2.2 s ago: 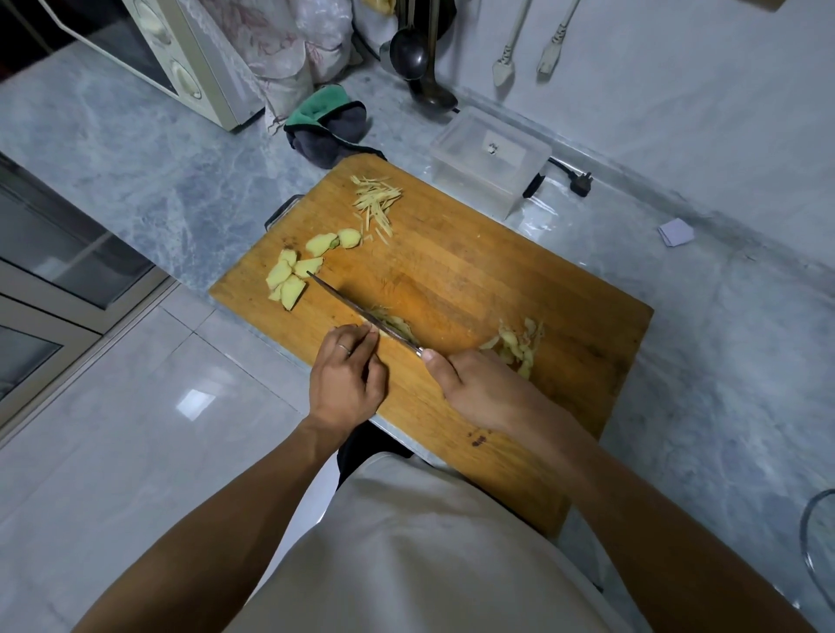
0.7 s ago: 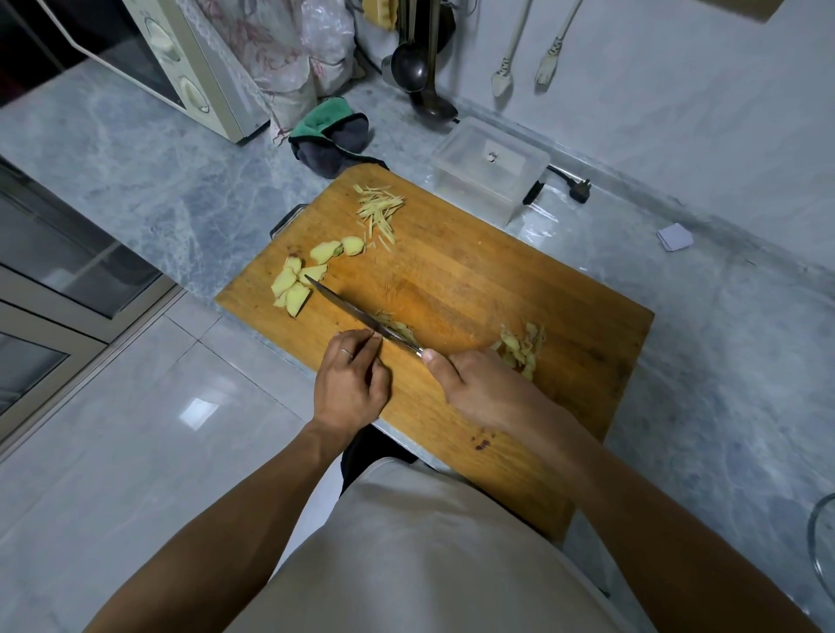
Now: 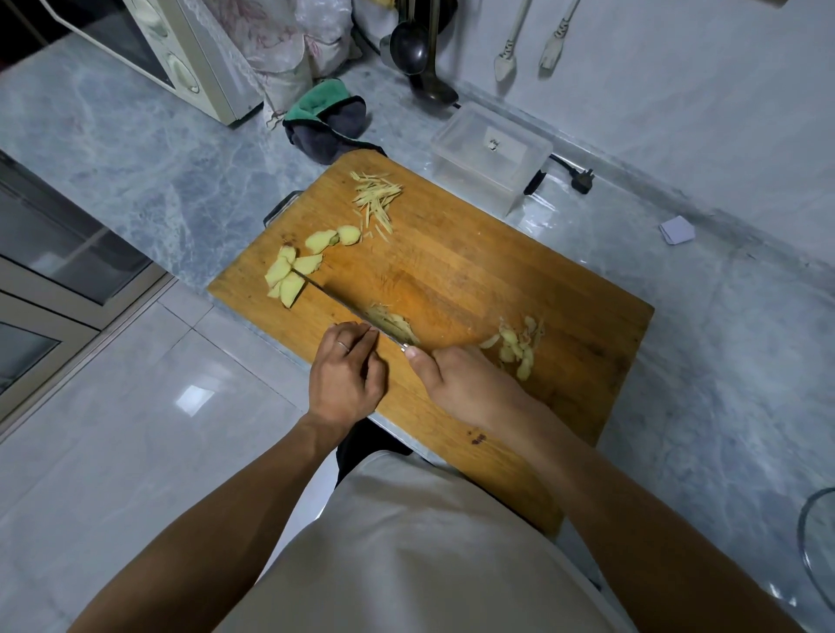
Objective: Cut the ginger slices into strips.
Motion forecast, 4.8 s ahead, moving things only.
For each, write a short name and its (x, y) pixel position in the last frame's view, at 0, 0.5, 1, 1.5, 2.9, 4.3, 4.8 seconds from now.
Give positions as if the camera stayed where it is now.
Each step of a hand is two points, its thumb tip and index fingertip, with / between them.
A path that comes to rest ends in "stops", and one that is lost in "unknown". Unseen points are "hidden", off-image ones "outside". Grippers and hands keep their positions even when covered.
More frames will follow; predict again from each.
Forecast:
kitchen knife: (368, 322) (372, 319) (367, 318) (369, 320) (370, 316) (374, 320) (395, 309)
left hand: (370, 350)/(371, 336) (371, 351)/(372, 335) (371, 353)/(373, 337) (371, 355)/(372, 336) (371, 353)/(374, 336) (371, 353)/(376, 338) (327, 329)/(341, 309)
right hand: (408, 343)/(442, 391) (417, 343)/(450, 394) (411, 343)/(444, 392) (414, 344)/(450, 398) (414, 343)/(447, 398) (415, 347)/(453, 401) (444, 350)/(477, 387)

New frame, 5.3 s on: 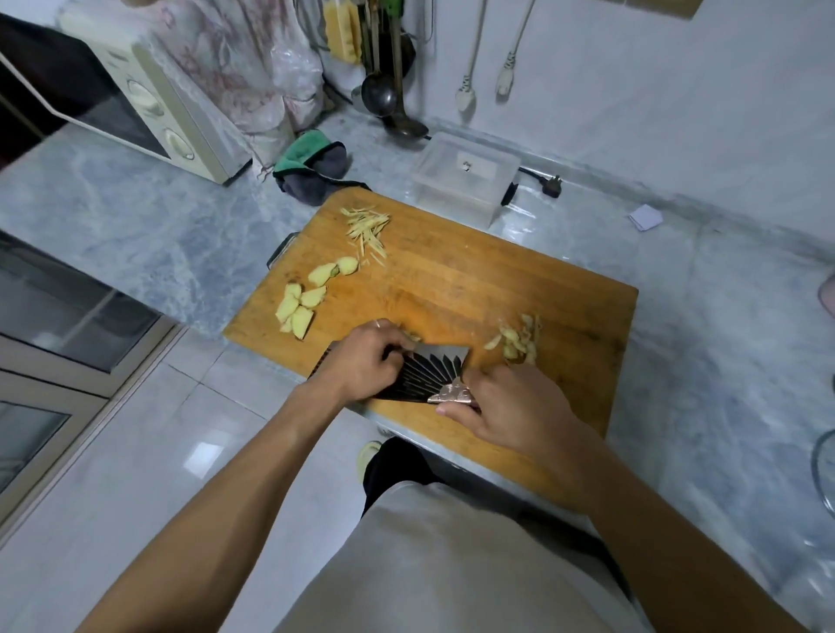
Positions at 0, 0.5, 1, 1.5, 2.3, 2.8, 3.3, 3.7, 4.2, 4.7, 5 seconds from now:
kitchen knife: (417, 373) (407, 359) (449, 312) (444, 295) (424, 245) (404, 239) (395, 249) (400, 252) (391, 265) (395, 260) (404, 262)
small bunch of ginger strips: (408, 339) (401, 338) (407, 341) (401, 332) (388, 253) (374, 251) stops
round ginger slice: (347, 265) (347, 265) (347, 265) (347, 265) (347, 265) (347, 265) (332, 248) (341, 282) (363, 297) stops
oblong ginger slice: (322, 273) (322, 273) (322, 273) (322, 273) (322, 273) (322, 273) (322, 273) (322, 273) (322, 273) (325, 273) (343, 270)
left hand: (393, 355)/(412, 347) (359, 306)/(374, 291) (410, 364)/(405, 303) (394, 336)/(401, 330) (368, 245)/(390, 236) (341, 243)/(352, 242) (338, 252)/(343, 253) (348, 305)/(356, 299) (358, 324)/(366, 314) (324, 278)/(317, 267) (337, 269)/(342, 265)
right hand: (435, 403)/(477, 391) (448, 387)/(489, 411) (479, 337)/(487, 394) (469, 318)/(471, 371) (448, 270)/(446, 319) (431, 264)/(430, 313) (426, 276)/(426, 326) (429, 283)/(429, 330) (419, 294)/(425, 339) (421, 289)/(426, 334) (428, 289)/(432, 336)

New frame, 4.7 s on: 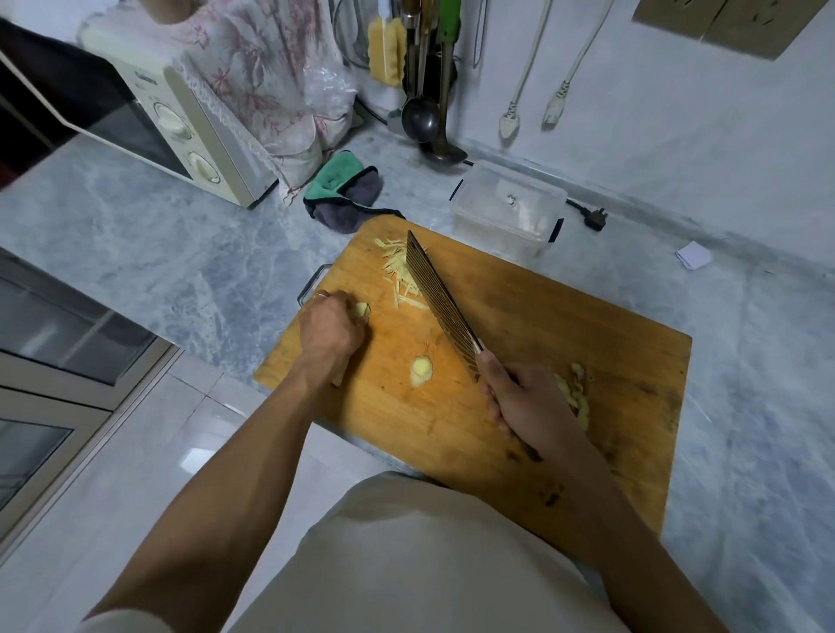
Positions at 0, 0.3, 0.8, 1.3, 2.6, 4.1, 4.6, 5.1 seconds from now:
kitchen knife: (450, 315) (459, 316) (456, 330) (475, 337) (491, 337) (487, 353) (482, 343) (475, 341)
round ginger slice: (420, 371) (420, 371) (420, 371) (420, 371) (420, 371) (420, 371) (399, 378) (406, 377)
oblong ginger slice: (360, 311) (385, 314) (364, 327) hidden (425, 354) hidden (443, 384) (443, 384)
left hand: (361, 319)/(352, 305) (379, 314)/(385, 311) (355, 327)/(361, 329) (411, 367)/(416, 343) (419, 352)/(427, 347) (443, 371)/(436, 356) (389, 368)/(389, 356) (399, 368)/(393, 362)
right hand: (481, 349)/(484, 397) (488, 350)/(488, 397) (486, 361)/(486, 407) (505, 375)/(502, 422) (524, 372)/(518, 425) (517, 394)/(513, 443) (510, 381)/(507, 433) (506, 386)/(504, 432)

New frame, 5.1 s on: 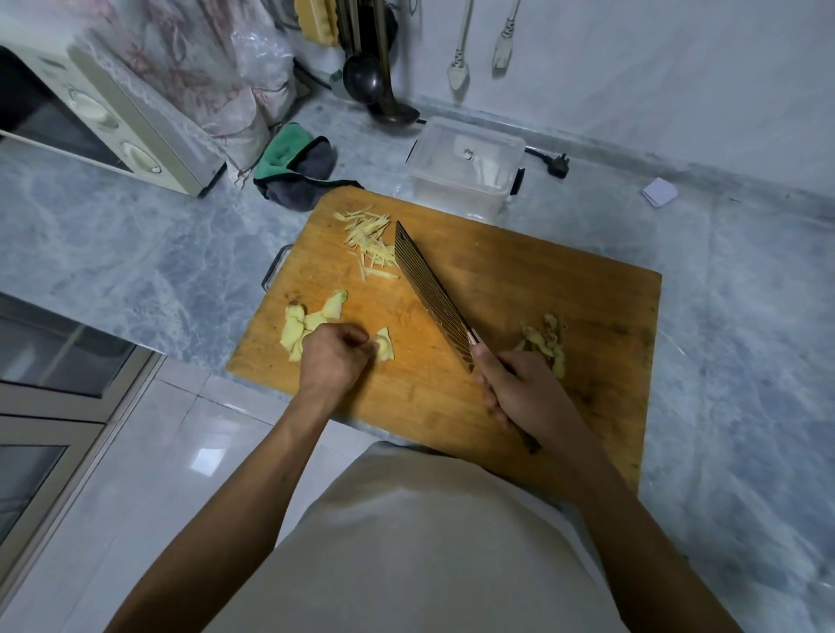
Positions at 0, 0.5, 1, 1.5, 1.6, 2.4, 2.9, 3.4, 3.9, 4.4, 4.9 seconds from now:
kitchen knife: (440, 303) (434, 329) (429, 344) (436, 345) (436, 350) (435, 363) (435, 362) (432, 360) (422, 359) stops
round ginger slice: (370, 347) (421, 352) (430, 364) (437, 372) (442, 370) hidden hidden hidden hidden hidden hidden
left hand: (372, 341)/(366, 336) (407, 351)/(404, 351) (403, 376)/(405, 362) (400, 374)/(406, 359) (403, 375)/(413, 359) (428, 388)/(432, 362) (428, 389)/(433, 365) (427, 391)/(433, 368) (427, 390)/(429, 378) stops
right hand: (475, 344)/(479, 390) (479, 359)/(501, 402) (476, 366)/(503, 402) (482, 364)/(521, 399) (485, 369)/(529, 402) (484, 378)/(516, 418) (483, 383)/(516, 420) (476, 380)/(511, 416) (467, 387)/(487, 408) (471, 388)/(500, 416) (468, 386)/(494, 416)

